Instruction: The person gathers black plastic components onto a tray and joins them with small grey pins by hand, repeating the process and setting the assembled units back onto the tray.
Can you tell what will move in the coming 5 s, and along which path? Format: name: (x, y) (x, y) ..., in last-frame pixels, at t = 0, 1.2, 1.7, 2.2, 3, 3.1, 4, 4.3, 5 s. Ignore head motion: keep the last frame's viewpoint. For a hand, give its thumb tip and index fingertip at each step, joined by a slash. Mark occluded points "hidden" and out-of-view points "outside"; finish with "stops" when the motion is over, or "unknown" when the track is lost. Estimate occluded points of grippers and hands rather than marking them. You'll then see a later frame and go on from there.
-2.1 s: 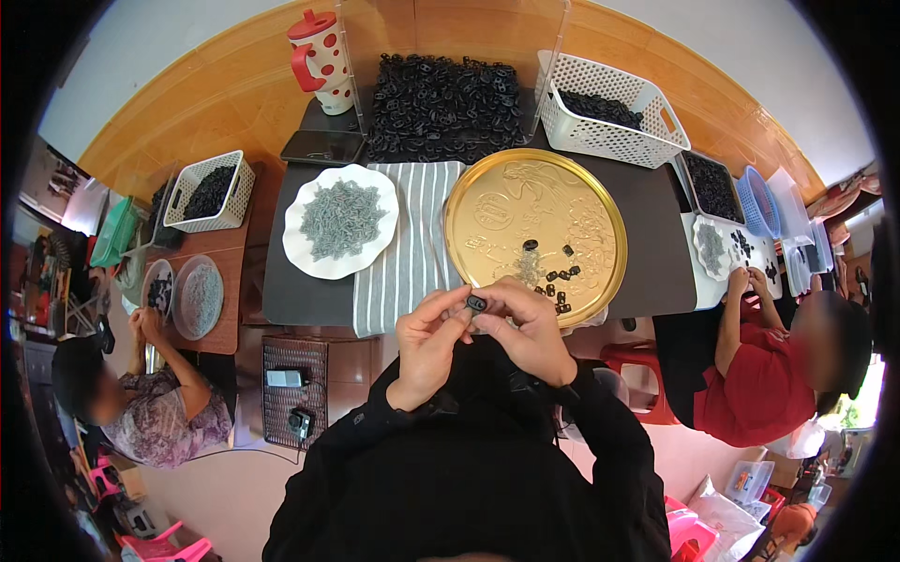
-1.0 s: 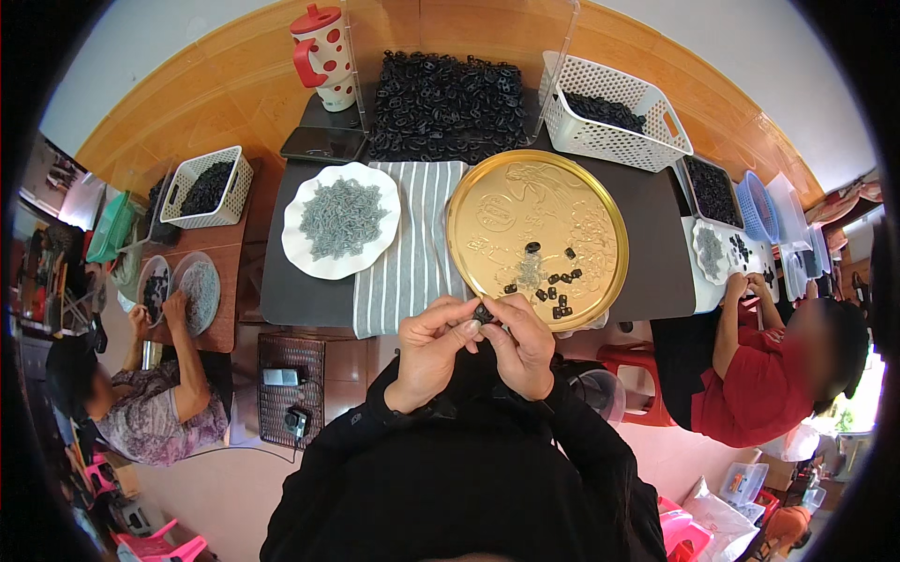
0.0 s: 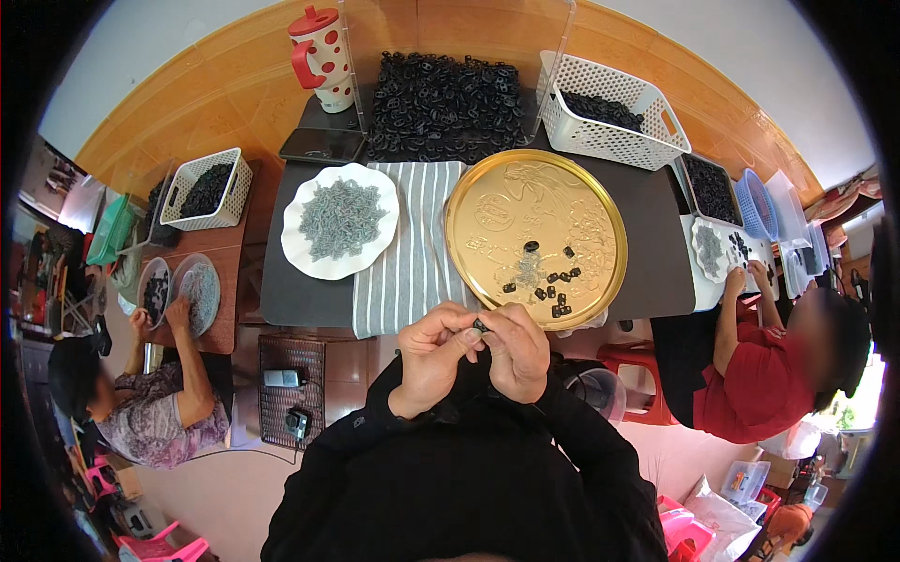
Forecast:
black oval plastic cap: (532, 246) (532, 243) (494, 312) (477, 303) (452, 290) stops
black plastic buckle frame: hidden hidden hidden hidden (539, 291) (539, 293) (425, 292) (427, 292) (475, 322)
left hand: (475, 332)/(479, 314) (467, 325)/(475, 308) (490, 321)/(498, 304) (455, 301)/(462, 287) (491, 318)/(494, 303) (496, 321)/(500, 306) (412, 307)/(413, 296) (426, 300)/(419, 291) (463, 327)/(466, 323)
right hand: (485, 328)/(486, 310) (535, 247)/(538, 242) (507, 314)/(504, 303) (562, 298)/(562, 294) (546, 300)/(547, 290) (545, 301)/(548, 292) (531, 311)/(531, 302) (548, 298)/(542, 292) (490, 312)/(483, 310)

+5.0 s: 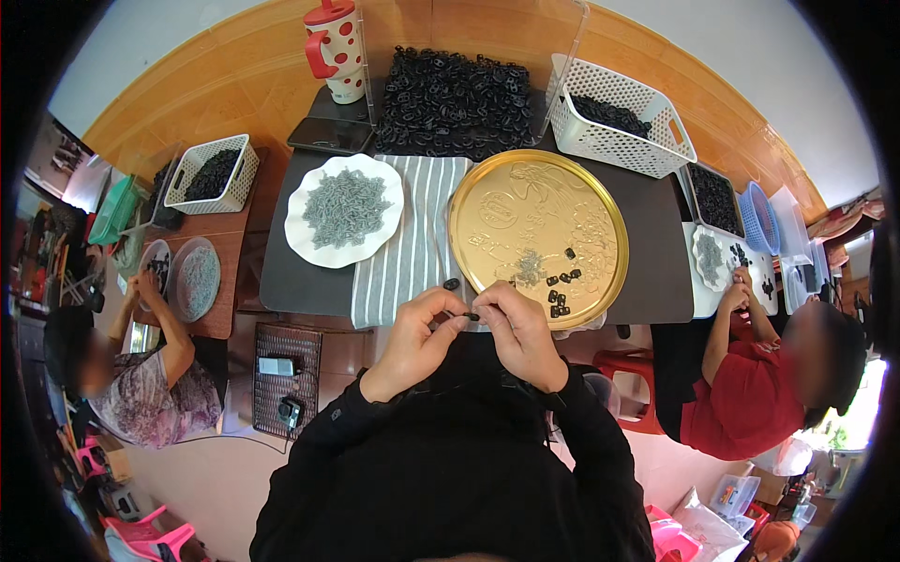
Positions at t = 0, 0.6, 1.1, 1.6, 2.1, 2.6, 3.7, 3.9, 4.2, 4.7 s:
black oval plastic cap: (451, 284) (451, 284) (451, 284) (451, 284) (459, 285) (466, 286) (465, 300) (464, 301) (461, 305) (456, 310)
black plastic buckle frame: (472, 316) (469, 320) (467, 322) (457, 314) (430, 310) (419, 293) (446, 317) (455, 324) stops
left hand: (460, 321)/(463, 317) (459, 325)/(463, 323) (457, 323)/(461, 324) (448, 313)/(452, 311) (418, 306)/(420, 288) (414, 303)/(414, 285) (435, 316)/(440, 298) (450, 327)/(457, 296) stops
right hand: (487, 307)/(481, 305) (483, 315)/(478, 313) (478, 319)/(478, 317) (500, 301)/(500, 288) (465, 293)/(463, 278) (473, 288)/(471, 280) (475, 302)/(466, 289) (478, 300)/(471, 290) (474, 303)/(468, 296) (466, 311)/(464, 303)

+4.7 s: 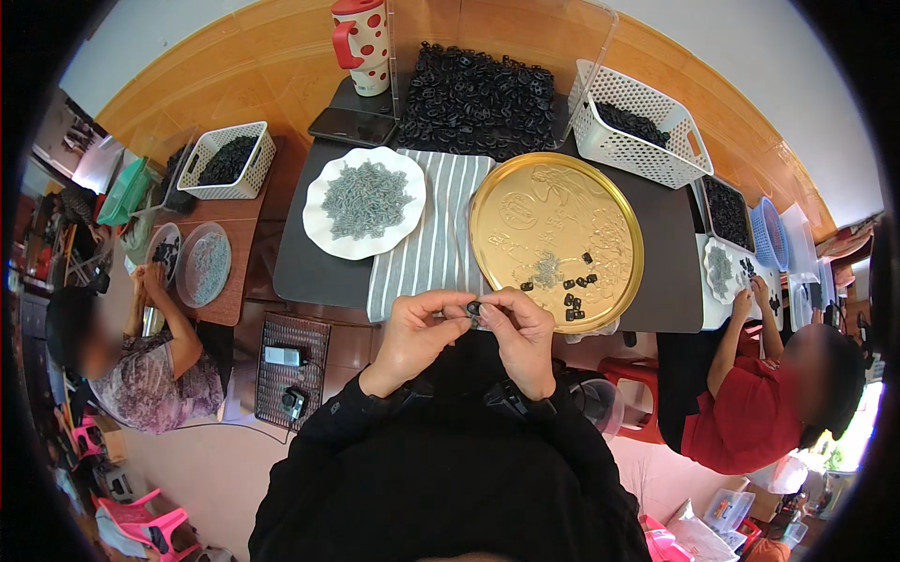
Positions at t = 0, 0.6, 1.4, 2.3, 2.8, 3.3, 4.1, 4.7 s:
black oval plastic cap: (474, 308) (473, 308) (479, 319) (514, 322) hidden hidden hidden hidden
black plastic buckle frame: (474, 320) (473, 312) (479, 322) (513, 324) hidden hidden hidden hidden
left hand: (466, 324)/(475, 298) (465, 320)/(472, 295) (469, 330)/(479, 304) (479, 337)/(492, 310) (402, 285)/(403, 268) (368, 288)/(368, 272) (312, 287)/(311, 275) (321, 296)/(321, 283)
right hand: (484, 309)/(482, 301) (476, 321)/(477, 301) (476, 333)/(483, 308) (521, 333)/(519, 315) (584, 213)/(576, 203) (477, 121)/(496, 115) (495, 62)/(514, 86) (515, 53)/(514, 55)

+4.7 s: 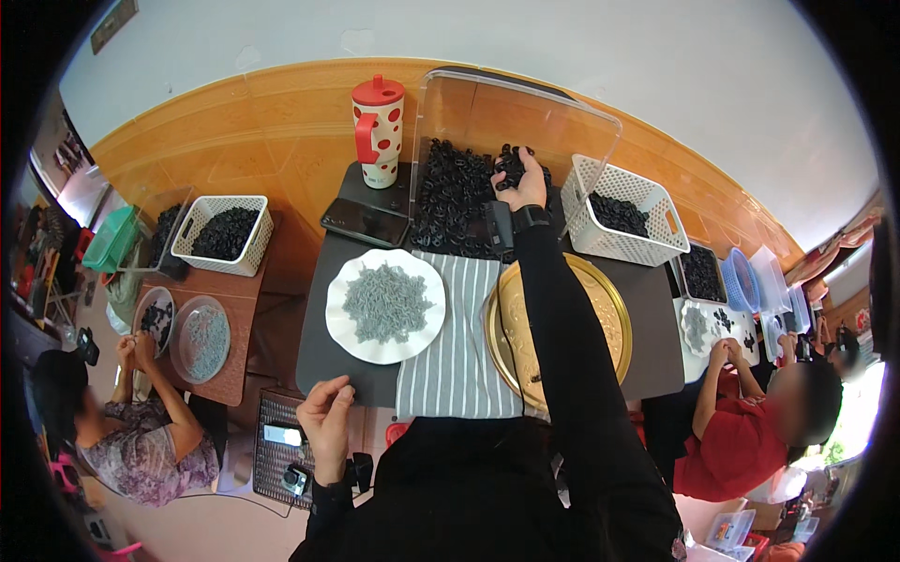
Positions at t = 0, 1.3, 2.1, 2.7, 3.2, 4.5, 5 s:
handful of black plastic parts: (509, 167) (545, 315) stops
black plastic buckle frame: hidden hidden hidden hidden (551, 388) (521, 395) (526, 400)
left hand: (349, 392)/(348, 380) (467, 422)/(471, 413) outside (506, 389)/(506, 382) (540, 396)/(544, 389) (514, 395)/(519, 383) unknown
right hand: (522, 149)/(520, 150) (583, 349)/(579, 342) (581, 381)/(580, 377) (542, 387)/(538, 381) (557, 392)/(557, 384) (562, 388)/(562, 383) (538, 399)/(539, 397)

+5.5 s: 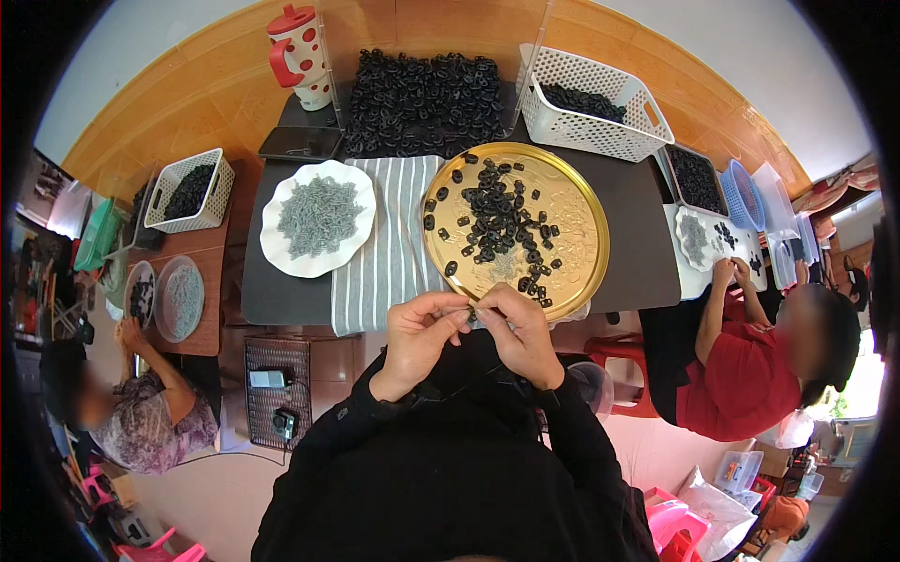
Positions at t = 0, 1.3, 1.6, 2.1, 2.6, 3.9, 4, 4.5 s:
black oval plastic cap: hidden (527, 287) (515, 290) (514, 290) (519, 291) (471, 302) stops
right hand: (483, 312)/(484, 310) (535, 289)/(533, 280) (542, 283)/(539, 277) (529, 292)/(521, 283) (529, 294)/(523, 283) (482, 309)/(479, 300) (482, 309)/(479, 301) (471, 322)/(473, 302)

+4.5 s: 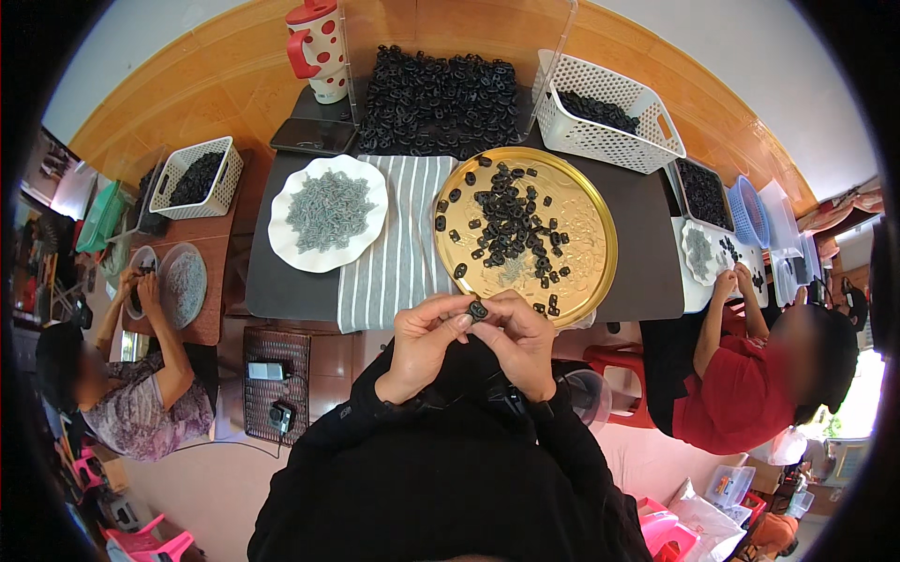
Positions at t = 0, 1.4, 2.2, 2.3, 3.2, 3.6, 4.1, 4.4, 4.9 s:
black oval plastic cap: (460, 270) (460, 270) (460, 270) (460, 270) (460, 274) (468, 275) (453, 322) (445, 312) (434, 296)
left hand: (467, 319)/(473, 298) (469, 332)/(474, 314) (452, 330)/(462, 307) (434, 361)/(447, 348) (332, 339)/(350, 352) (397, 330)/(402, 339) (452, 332)/(458, 309) (442, 316)/(445, 305) (421, 291)/(430, 276)
right hand: (478, 325)/(481, 306) (478, 332)/(486, 314) (649, 128)/(638, 121) (597, 142)/(589, 137) (477, 276)/(476, 272) (476, 279)/(475, 269) (465, 326)/(465, 311) (509, 308)/(515, 304) (522, 303)/(523, 294)

